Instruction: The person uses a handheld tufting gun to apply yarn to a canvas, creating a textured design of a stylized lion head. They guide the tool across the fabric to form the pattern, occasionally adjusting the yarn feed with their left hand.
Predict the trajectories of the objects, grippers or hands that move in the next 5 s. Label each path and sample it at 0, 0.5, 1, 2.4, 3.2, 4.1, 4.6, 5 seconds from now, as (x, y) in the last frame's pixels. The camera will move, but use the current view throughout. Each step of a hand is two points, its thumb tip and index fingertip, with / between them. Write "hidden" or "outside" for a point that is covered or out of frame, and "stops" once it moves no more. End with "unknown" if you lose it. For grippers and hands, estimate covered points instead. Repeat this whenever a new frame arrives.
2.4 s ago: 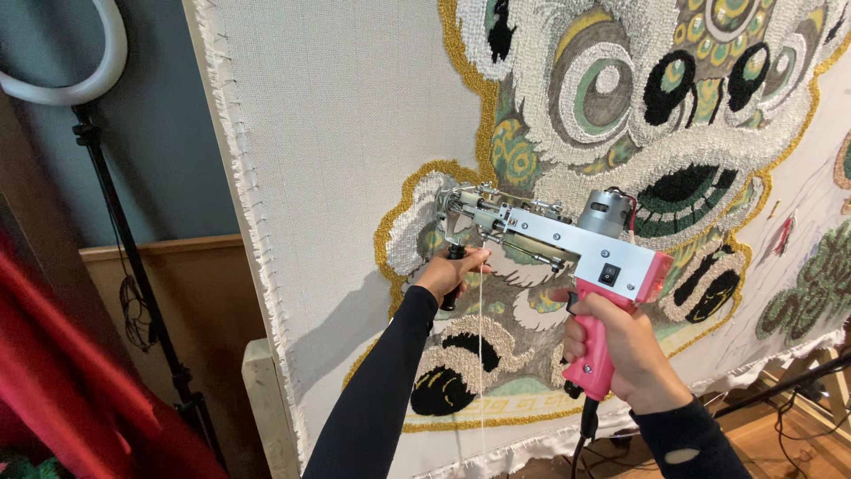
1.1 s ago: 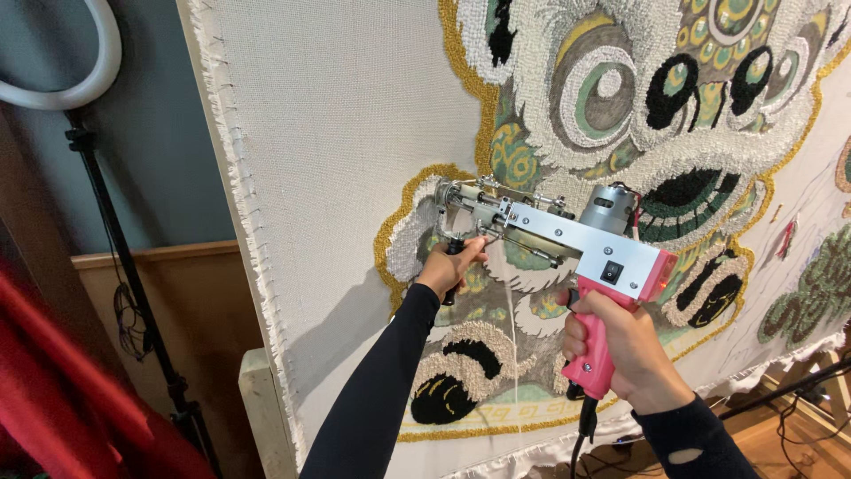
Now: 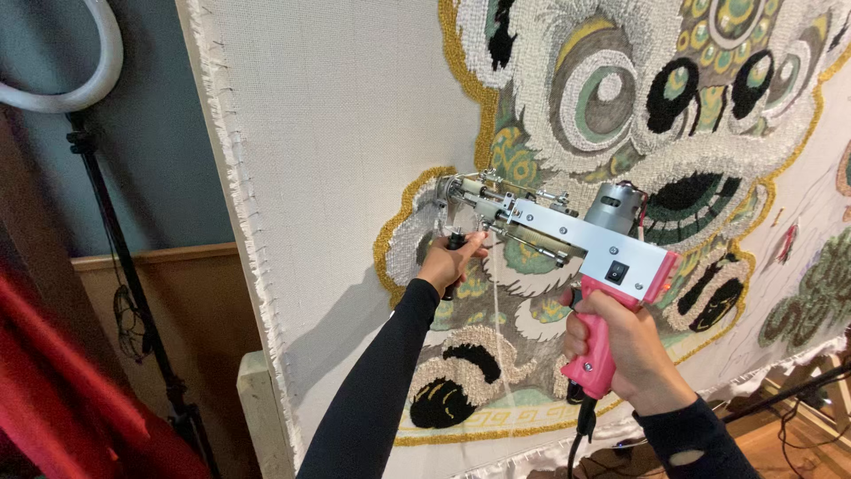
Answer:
pink and silver tufting gun: (592, 247) (601, 250) (646, 261) (633, 281) (586, 263) (588, 263) (590, 258) (588, 255)
white yarn strand: (500, 339) (507, 340) (505, 365) (495, 379) (478, 358) (476, 360) (482, 358) (505, 353)
left hand: (481, 235)/(485, 242) (482, 239)/(488, 238) (517, 258)/(519, 259) (508, 288)/(506, 297) (483, 261)/(489, 268) (485, 264)/(485, 272) (480, 251)/(484, 259) (479, 248)/(485, 253)
right hand: (581, 304)/(565, 301) (591, 303)/(578, 301) (649, 328)/(611, 314) (638, 347)/(601, 332) (585, 318)/(563, 315) (584, 322)/(563, 316) (583, 317)/(568, 313) (581, 313)/(566, 310)

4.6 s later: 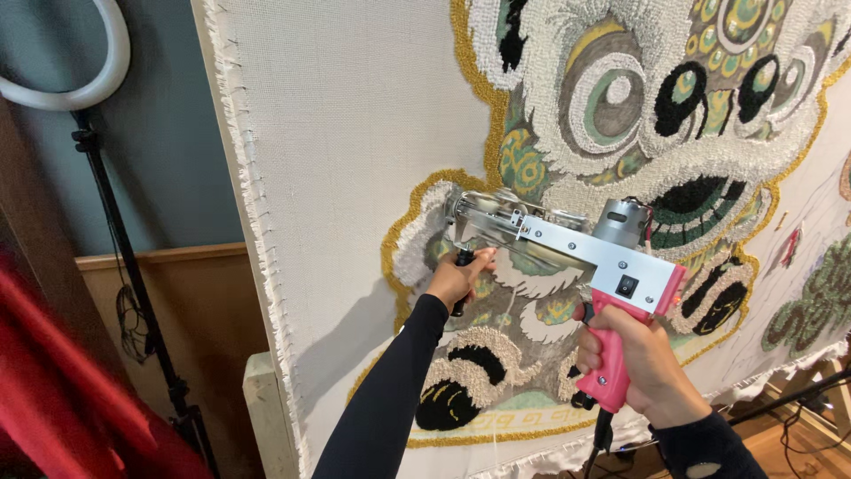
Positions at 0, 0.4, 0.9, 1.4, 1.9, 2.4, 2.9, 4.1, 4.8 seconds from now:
pink and silver tufting gun: (600, 259) (598, 256) (605, 248) (607, 246) (608, 249) (649, 265) (680, 279) (638, 296) (649, 302)
white yarn strand: (489, 359) (512, 355) (526, 352) (518, 346) (516, 350) (545, 368) (539, 377) (518, 391) (526, 397)
left hand: (487, 252)/(491, 260) (486, 249)/(492, 254) (488, 240)/(489, 251) (489, 237)/(495, 240) (488, 240)/(494, 242) (523, 261)/(527, 256) (534, 277)/(530, 281) (512, 300)/(515, 307) (521, 301)/(520, 305)
right hand: (594, 318)/(579, 314) (593, 315)/(577, 311) (596, 310)/(577, 305) (599, 308)/(579, 303) (602, 311)/(582, 306) (650, 330)/(613, 312) (677, 352)/(635, 326) (642, 362)/(605, 347) (656, 370)/(617, 354)

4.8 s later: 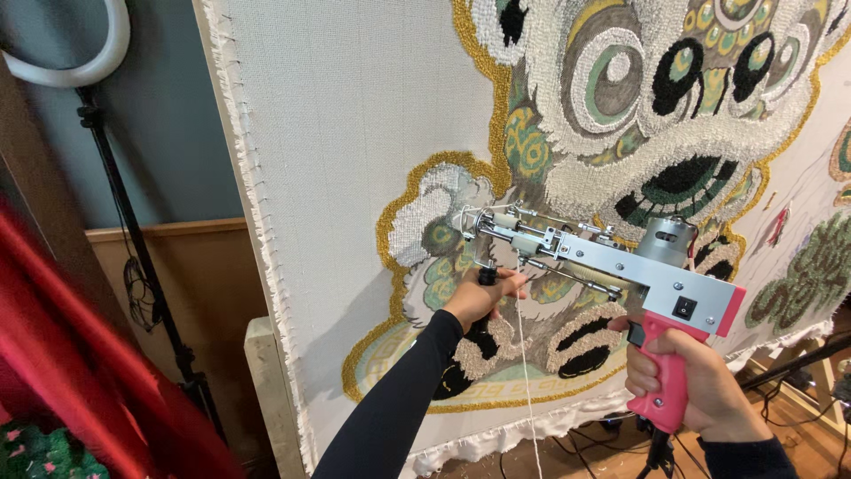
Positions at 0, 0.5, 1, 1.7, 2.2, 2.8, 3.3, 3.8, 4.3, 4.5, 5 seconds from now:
pink and silver tufting gun: (646, 277) (637, 271) (646, 272) (638, 267) (612, 250) (583, 253) (579, 252) (584, 247) (580, 254) (573, 269) (578, 252)
white yarn strand: (525, 369) (517, 366) (517, 365) (519, 364) (514, 359) (495, 353) (522, 338) (532, 344) (532, 343) (562, 346) (551, 343)
left hand: (521, 278)/(521, 282) (514, 274)/(512, 281) (517, 278)/(516, 285) (514, 274)/(511, 281) (504, 262)/(505, 266) (487, 259)/(487, 264) (479, 241)/(478, 250) (480, 236)/(479, 248) (479, 238)/(482, 247) (479, 240)/(476, 250) (476, 238)/(475, 249)
right hand: (651, 341)/(613, 326) (639, 332)/(602, 320) (647, 335)/(612, 324) (639, 328)/(604, 317) (612, 311)/(584, 301) (570, 305)/(553, 301) (564, 304)/(556, 304) (565, 301)/(555, 299) (565, 307)/(552, 298) (564, 318)/(554, 301) (560, 303)/(545, 295)

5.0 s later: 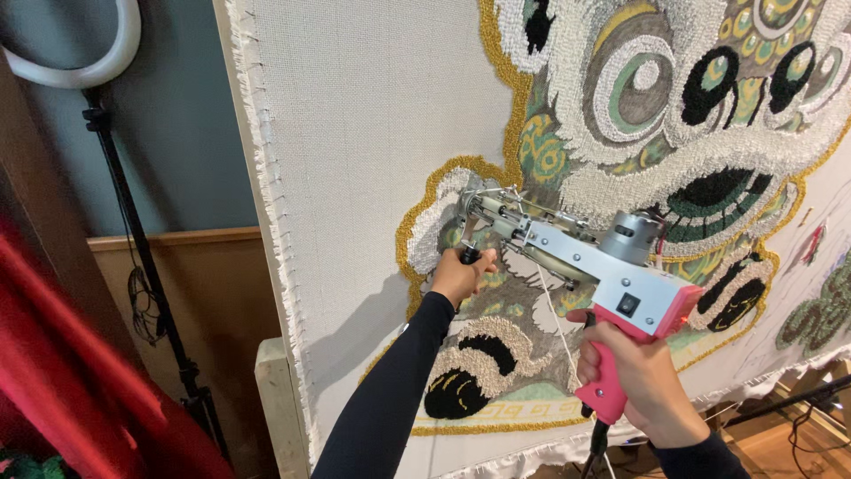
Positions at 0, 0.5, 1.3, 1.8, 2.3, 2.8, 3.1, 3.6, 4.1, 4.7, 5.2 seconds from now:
pink and silver tufting gun: (605, 273) (610, 268) (682, 277) (735, 292) (720, 262) (606, 221) (615, 289) (611, 322) (642, 325) (670, 344) (691, 348)
white yarn strand: (572, 366) (557, 364) (579, 382) (584, 397) (565, 388) (638, 408) (637, 355) outside outside outside (505, 436)
left hand: (494, 251)/(491, 263) (492, 247)/(489, 259) (551, 273)/(544, 260) (570, 288)/(576, 293) (558, 297)/(565, 297) (473, 287)/(482, 287) (480, 336)/(488, 341) (466, 351)/(475, 355) (508, 343)/(501, 355) (517, 372)/(518, 378) (542, 337)/(514, 354)
right hand: (589, 329)/(570, 318) (590, 327)/(580, 322) (681, 345)/(644, 325) (777, 346)/(697, 344) (591, 453)/(585, 433) (764, 315)/(752, 321) outside/(836, 96) (690, 302)/(661, 303) (660, 345)/(654, 363) (681, 374)/(674, 392) (705, 383)/(664, 397)

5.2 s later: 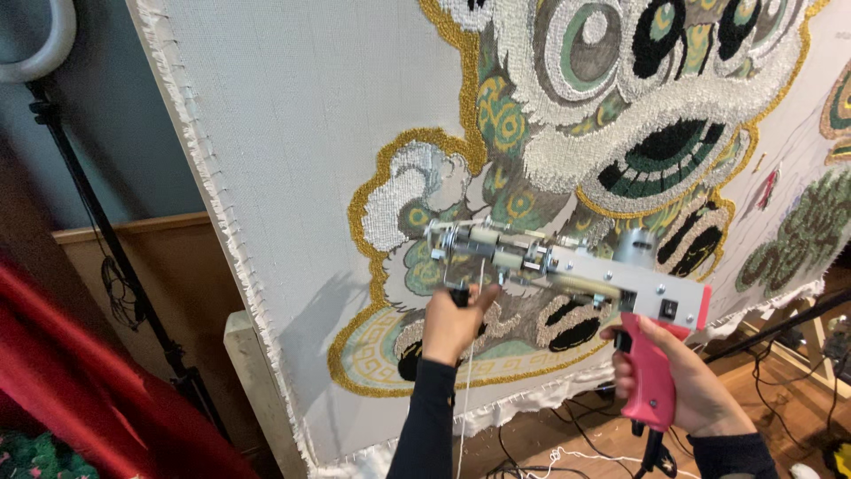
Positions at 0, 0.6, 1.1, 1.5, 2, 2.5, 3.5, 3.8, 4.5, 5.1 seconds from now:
pink and silver tufting gun: (633, 287) (629, 243) (622, 243) (609, 239) (552, 242) (550, 238) (557, 228) (554, 232) (556, 231) (601, 224)
white yarn strand: (468, 386) (473, 352) (472, 353) (471, 348) (455, 343) (456, 337) (481, 324) (457, 323) (473, 320) (467, 328)
left hand: (498, 291)/(476, 310) (496, 245)/(489, 262) (492, 248)/(481, 265) (485, 241)/(477, 257) (461, 229)/(456, 242) (452, 222)/(438, 240) (458, 210)/(451, 229) (460, 208)/(456, 227) (459, 205)/(457, 217) (481, 223)/(486, 217)
right hand: (644, 318)/(610, 335) (630, 282)/(609, 290) (619, 283)/(596, 297) (603, 281)/(583, 293) (531, 284)/(529, 294) (525, 278)/(521, 290) (534, 273)/(532, 284) (530, 273)/(542, 287) (533, 270)/(544, 287) (586, 274)/(568, 268)

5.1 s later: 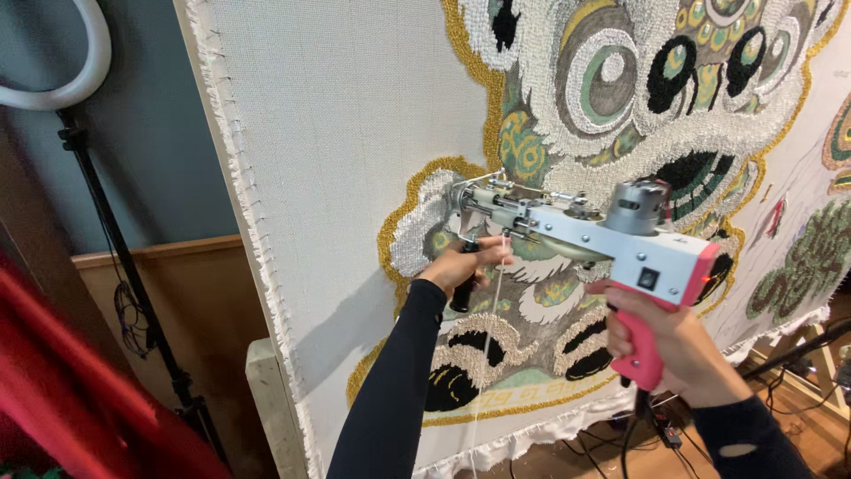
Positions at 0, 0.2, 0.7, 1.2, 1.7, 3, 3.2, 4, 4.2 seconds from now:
pink and silver tufting gun: (620, 251) (654, 257) (667, 274) (645, 269) (630, 263) (650, 284) (648, 283) (654, 290) (659, 284)
white yarn strand: (487, 353) (496, 355) (509, 367) (488, 365) (487, 365) (492, 368) stops
left hand: (499, 249)/(503, 243) (518, 257)/(524, 261) (522, 274)/(522, 281) (503, 283)/(509, 290) (502, 278)/(499, 283) (515, 280)/(500, 287) (514, 279)/(497, 285) (515, 285)/(504, 291) (514, 277)/(507, 286)
right hand: (610, 299)/(590, 293) (655, 307)/(620, 298) (669, 322)/(631, 317) (648, 314)/(611, 314) (628, 304)/(596, 307) (648, 329)/(609, 330) (644, 328)/(607, 329) (651, 337)/(610, 336) (653, 332)/(613, 332)

